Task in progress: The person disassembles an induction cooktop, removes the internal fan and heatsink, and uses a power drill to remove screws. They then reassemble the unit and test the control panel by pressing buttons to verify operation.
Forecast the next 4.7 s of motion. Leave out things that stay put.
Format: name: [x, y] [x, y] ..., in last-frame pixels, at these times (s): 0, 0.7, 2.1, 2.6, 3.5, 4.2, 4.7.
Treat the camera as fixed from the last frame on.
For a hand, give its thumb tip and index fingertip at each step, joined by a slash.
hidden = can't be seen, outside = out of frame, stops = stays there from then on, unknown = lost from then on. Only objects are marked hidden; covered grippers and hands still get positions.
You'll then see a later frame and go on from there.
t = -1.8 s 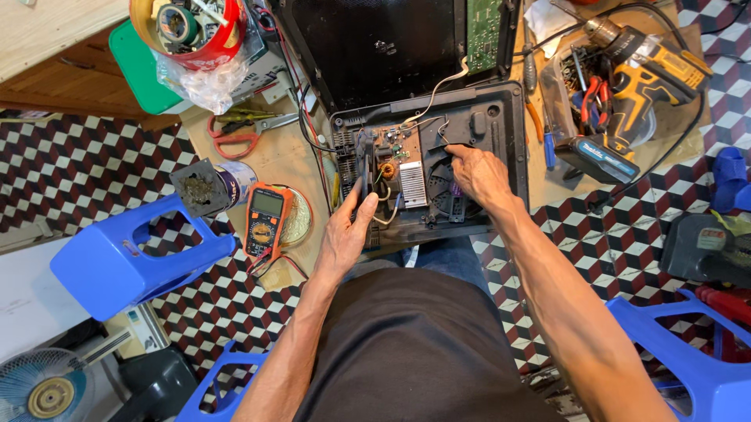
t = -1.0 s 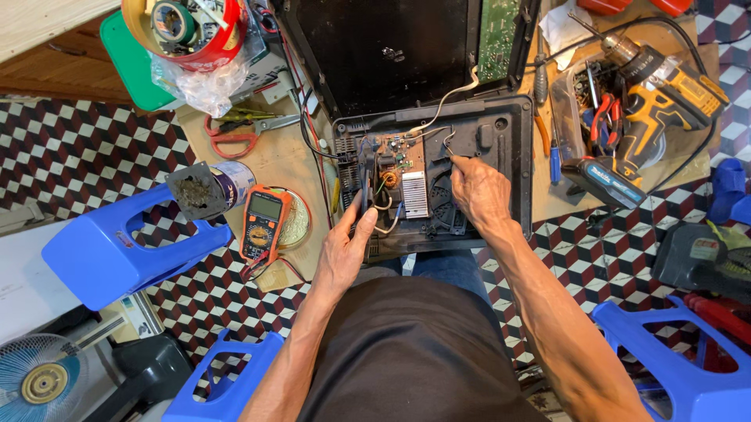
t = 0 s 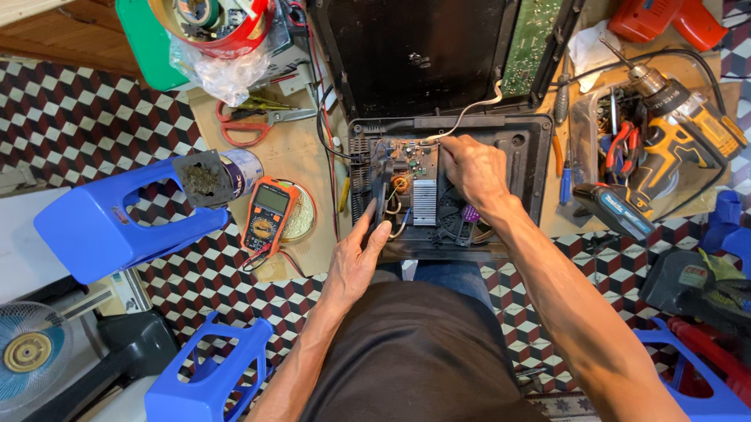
right hand: [449, 151]/[446, 145] [428, 161]/[425, 152] [431, 151]/[430, 145] [451, 194]/[447, 185] [427, 259]/[429, 248] [423, 256]/[424, 239] [421, 236]/[419, 220]

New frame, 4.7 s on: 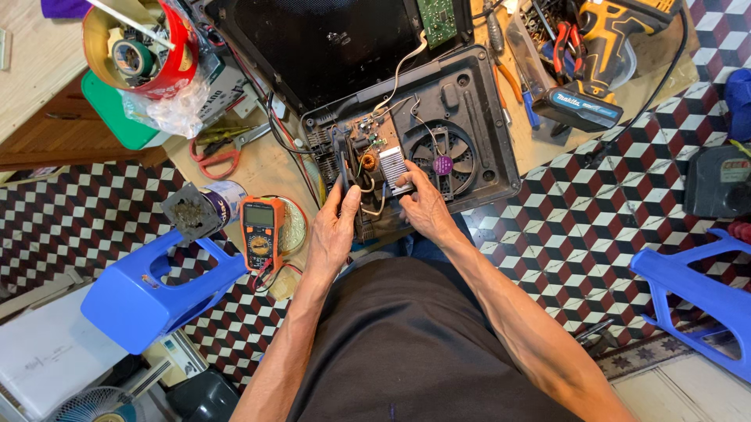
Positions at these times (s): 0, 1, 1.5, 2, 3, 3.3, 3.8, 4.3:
black induction coil plate: [343, 162] [327, 138] [305, 134] [302, 132] [309, 139] stops
black cooling fan with purple hub: [442, 164] [442, 164] [442, 164] [442, 164] [442, 164] [409, 136] stops
left hand: [355, 189]/[349, 173] [342, 151]/[329, 144] [314, 153]/[307, 150] [309, 150]/[302, 149] [311, 155]/[301, 154] stops
right hand: [405, 200]/[399, 185] [478, 118]/[466, 116] [477, 110]/[474, 111] [473, 114]/[471, 112] [469, 114]/[464, 115] [443, 126]/[427, 114] [451, 134]/[444, 134] [452, 128]/[447, 128]

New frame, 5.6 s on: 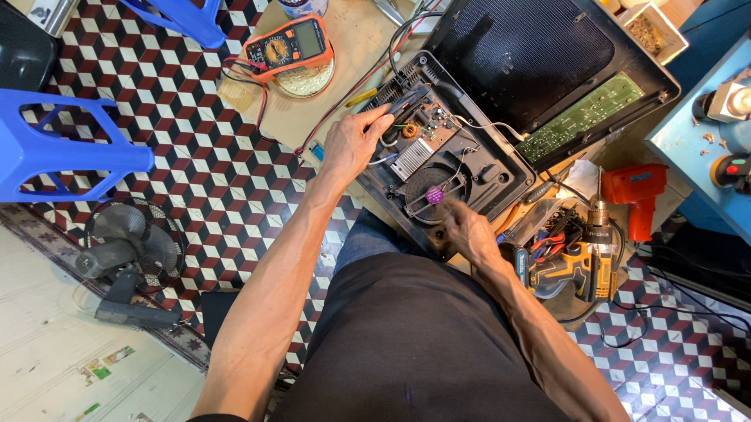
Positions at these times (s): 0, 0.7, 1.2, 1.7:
right hand: [448, 219]/[449, 203] [452, 226]/[469, 211] [464, 225]/[479, 200] [463, 219]/[472, 183]

